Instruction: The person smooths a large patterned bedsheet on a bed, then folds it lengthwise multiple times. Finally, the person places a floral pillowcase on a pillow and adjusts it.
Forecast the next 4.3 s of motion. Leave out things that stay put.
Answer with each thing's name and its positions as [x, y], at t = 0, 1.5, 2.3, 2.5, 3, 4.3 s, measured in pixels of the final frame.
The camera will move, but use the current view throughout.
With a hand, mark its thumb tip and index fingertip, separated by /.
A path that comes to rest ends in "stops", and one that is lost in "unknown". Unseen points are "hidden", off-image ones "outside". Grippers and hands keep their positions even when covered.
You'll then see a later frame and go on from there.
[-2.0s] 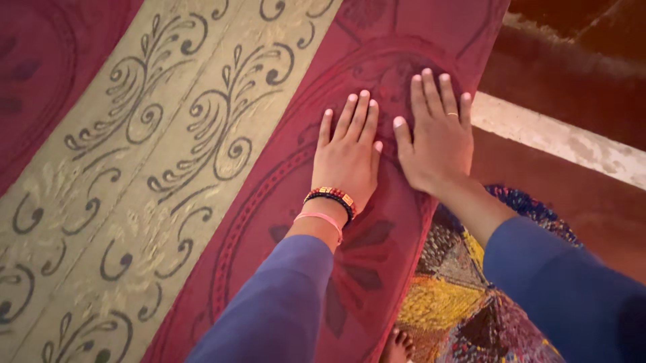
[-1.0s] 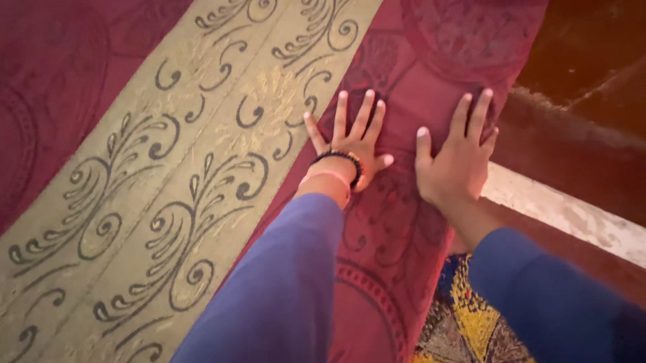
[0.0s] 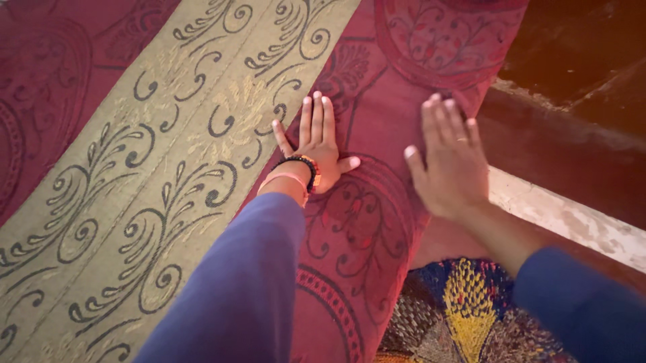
left hand: [358, 160]/[323, 98] [368, 138]/[352, 57] [373, 69]/[369, 24] [374, 67]/[369, 23] [372, 68]/[365, 24] outside
right hand: [409, 150]/[433, 100] [417, 64]/[466, 23] [429, 42]/[484, 3] [460, 37]/[519, 28] [398, 37]/outside outside

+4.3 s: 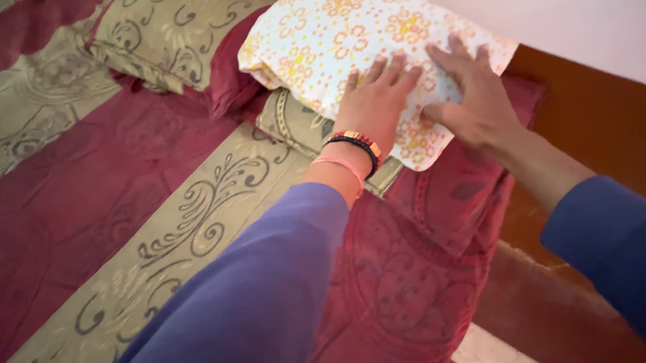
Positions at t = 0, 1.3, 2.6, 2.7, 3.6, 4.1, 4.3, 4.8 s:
pillow in white and orange floral pillowcase: [371, 63] [367, 58] [378, 64] [378, 63] [329, 162] [449, 41] [514, 63] [363, 295]
left hand: [392, 110]/[421, 60] [404, 67]/[404, 50] [352, 10]/[269, 19] [352, 9]/[268, 19] [307, 53]/[302, 63] outside unknown
right hand: [423, 118]/[430, 44] [414, 47]/[433, 13] [414, 35]/[448, 26] [412, 32]/[448, 20] [396, 200]/[397, 209] outside/[579, 110] unknown

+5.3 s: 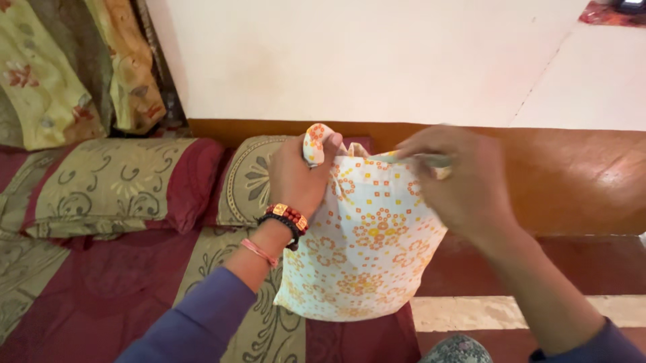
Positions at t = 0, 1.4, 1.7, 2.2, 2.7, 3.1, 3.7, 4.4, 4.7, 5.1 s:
pillow in white and orange floral pillowcase: [363, 232] [374, 229] [384, 218] [371, 229] [369, 226] [368, 212] stops
left hand: [340, 135]/[327, 147] [312, 178]/[289, 168] [337, 166]/[303, 161] [337, 175]/[303, 164] [311, 221]/[313, 168] [325, 182]/[335, 153] [407, 142]/[394, 152] [387, 148]/[376, 146] [389, 152]/[375, 150] [438, 200]/[411, 180]
right hand: [412, 159]/[403, 151] [446, 171]/[457, 166] [471, 154]/[485, 176] [453, 189]/[437, 154] [442, 203]/[423, 154] [435, 173]/[435, 146] [411, 172]/[422, 155] [410, 178]/[410, 148] [405, 175]/[417, 161] [437, 177]/[439, 160]

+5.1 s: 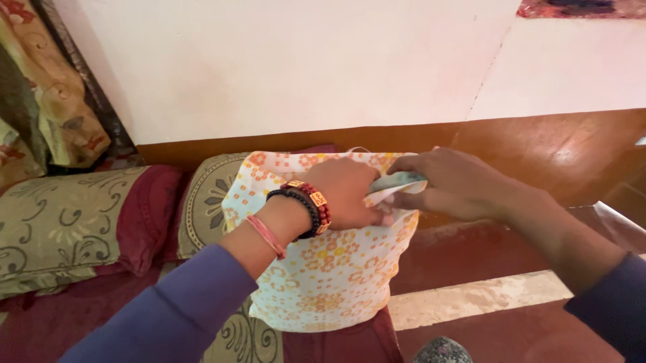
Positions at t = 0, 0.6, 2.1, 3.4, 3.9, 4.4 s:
pillow in white and orange floral pillowcase: [325, 248] [325, 254] [316, 234] [316, 239] stops
left hand: [393, 225]/[367, 202] [407, 232]/[364, 204] [303, 183]/[287, 165] [287, 179]/[279, 162] [271, 188]/[268, 159] [284, 168]/[276, 164]
right hand: [390, 200]/[393, 178] [389, 181]/[398, 169] [331, 197]/[335, 156] [389, 179]/[396, 159] [403, 206]/[400, 192] [407, 206]/[392, 183]

